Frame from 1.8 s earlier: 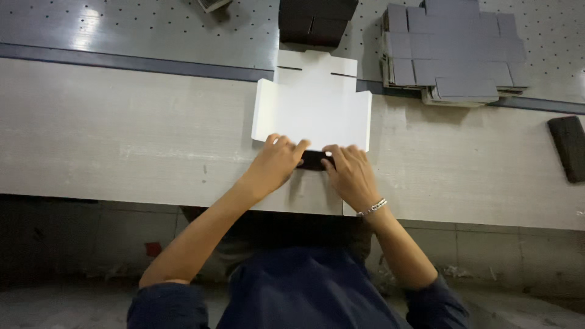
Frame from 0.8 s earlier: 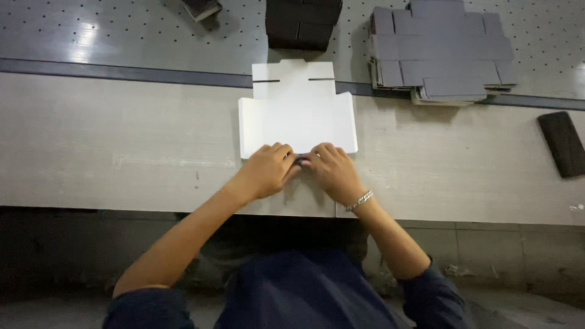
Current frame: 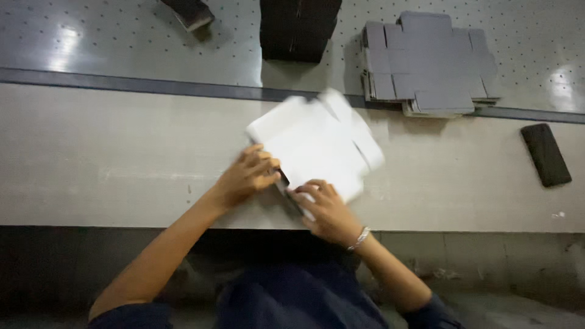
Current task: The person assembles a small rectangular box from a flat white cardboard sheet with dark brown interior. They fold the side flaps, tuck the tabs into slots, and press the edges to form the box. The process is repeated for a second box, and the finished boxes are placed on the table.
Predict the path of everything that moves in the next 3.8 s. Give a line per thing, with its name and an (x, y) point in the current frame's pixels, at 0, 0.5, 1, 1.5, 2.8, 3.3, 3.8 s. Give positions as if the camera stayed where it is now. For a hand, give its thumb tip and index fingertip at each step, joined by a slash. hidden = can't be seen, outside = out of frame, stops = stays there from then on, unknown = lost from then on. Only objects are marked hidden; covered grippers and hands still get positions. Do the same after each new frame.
white and dark brown cardboard box: (313, 154) (304, 155) (303, 153) (282, 115) (277, 156) (291, 156) (294, 149)
left hand: (276, 180)/(276, 177) (260, 191)/(260, 179) (271, 176)/(244, 140) (246, 169)/(234, 166) (305, 172)/(308, 144) (278, 183)/(278, 155) (257, 216)/(263, 180)
right hand: (302, 215)/(289, 197) (266, 199)/(273, 179) (265, 167)/(266, 140) (272, 204)/(270, 187) (320, 158)/(333, 137) (288, 237)/(279, 187) (324, 186)/(316, 171)

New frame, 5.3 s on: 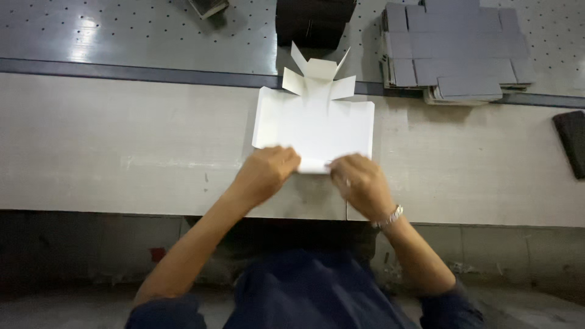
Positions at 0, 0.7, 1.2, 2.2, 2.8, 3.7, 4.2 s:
white and dark brown cardboard box: (314, 126) (309, 126) (308, 127) (309, 124) (320, 143) (328, 139) (324, 151)
left hand: (293, 165)/(292, 166) (307, 193)/(306, 171) (307, 178)/(308, 165) (310, 163)/(315, 153) (276, 179)/(277, 166) (284, 139)/(266, 113) (273, 133)/(265, 114)
right hand: (328, 174)/(326, 170) (320, 170)/(321, 151) (313, 181)/(315, 160) (332, 171)/(328, 150) (296, 187)/(288, 166) (287, 141)/(297, 127) (286, 185)/(283, 181)

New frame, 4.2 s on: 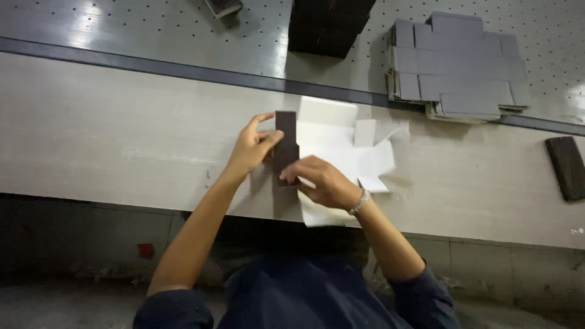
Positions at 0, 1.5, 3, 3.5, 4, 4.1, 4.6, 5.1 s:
white and dark brown cardboard box: (329, 155) (292, 131) (298, 125) (297, 125) (299, 124) (298, 124) (300, 117) (298, 116)
left hand: (280, 134)/(273, 115) (311, 162)/(322, 147) (282, 140)/(278, 140) (284, 139)/(274, 140) (273, 147)/(287, 141) (261, 150)/(286, 138) (283, 140)/(282, 134) (289, 151)/(275, 129)
right hand: (290, 186)/(287, 182) (347, 160)/(343, 152) (310, 140)/(311, 140) (310, 141)/(312, 141) (319, 195)/(307, 138) (324, 200)/(307, 136) (324, 132)/(319, 118) (318, 148)/(314, 135)

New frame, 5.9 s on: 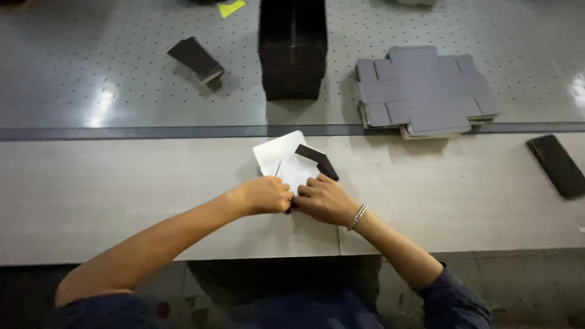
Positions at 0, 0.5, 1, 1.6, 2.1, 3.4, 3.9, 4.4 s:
left hand: (282, 201)/(279, 203) (282, 217)/(287, 197) (291, 206)/(292, 194) (296, 205)/(298, 191) (294, 199)/(297, 193) (278, 211)/(293, 197) (275, 192)/(273, 184) (275, 171)/(271, 171)
right hand: (294, 204)/(298, 202) (301, 196)/(308, 193) (302, 195)/(305, 191) (308, 194)/(307, 183) (317, 210)/(312, 193) (321, 195)/(317, 196) (316, 184)/(312, 183) (298, 170)/(297, 168)

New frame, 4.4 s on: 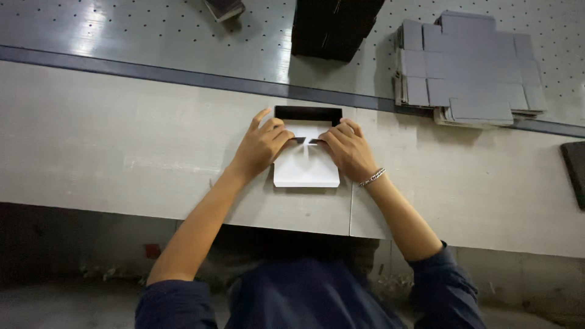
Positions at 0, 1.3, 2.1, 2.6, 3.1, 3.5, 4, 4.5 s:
white and dark brown cardboard box: (307, 142) (309, 127) (307, 117) (308, 138) (322, 147) (325, 148) (318, 148) (315, 148)
left hand: (294, 139)/(290, 138) (279, 150)/(297, 138) (286, 129)/(288, 119) (286, 165)/(294, 151) (302, 168)/(300, 171) (301, 165)/(296, 169) (297, 167)/(295, 171) (303, 192)/(297, 171)
right hand: (320, 141)/(320, 139) (333, 146)/(318, 139) (328, 132)/(325, 127) (313, 156)/(313, 155) (315, 169)/(319, 169) (312, 171)/(317, 173) (309, 172)/(312, 170) (308, 175)/(311, 170)

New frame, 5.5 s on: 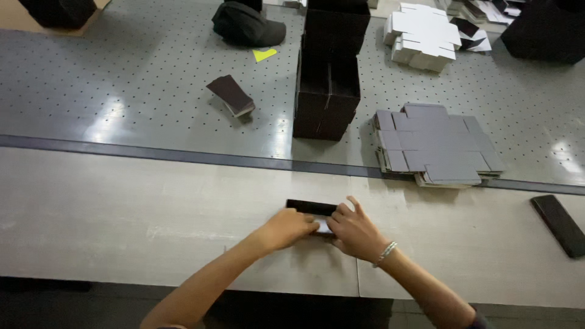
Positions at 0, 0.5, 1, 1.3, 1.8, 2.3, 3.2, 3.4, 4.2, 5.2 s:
white and dark brown cardboard box: (314, 219) (304, 215) (303, 208) (308, 209) (310, 210) (314, 211) (350, 83) (336, 45) (298, 172) (316, 198)
dark brown insert card: (229, 93) (229, 93) (229, 93) (229, 93) (229, 93) (229, 93) (229, 93) (229, 93) (229, 93) (317, 185)
left hand: (304, 234)/(312, 228) (322, 244)/(325, 232) (323, 248)/(316, 225) (328, 250)/(318, 229) (326, 253)/(322, 225) (329, 253)/(325, 220) (280, 183)/(273, 174) (277, 183)/(272, 175) (249, 124)/(240, 116) (294, 189)/(304, 194)
right hand: (335, 241)/(334, 227) (332, 238)/(327, 232) (325, 234)/(325, 231) (328, 252)/(330, 238) (330, 266)/(326, 244) (325, 253)/(328, 239) (372, 107)/(373, 105) (361, 70)/(361, 65) (326, 189)/(323, 184) (353, 173)/(342, 186)

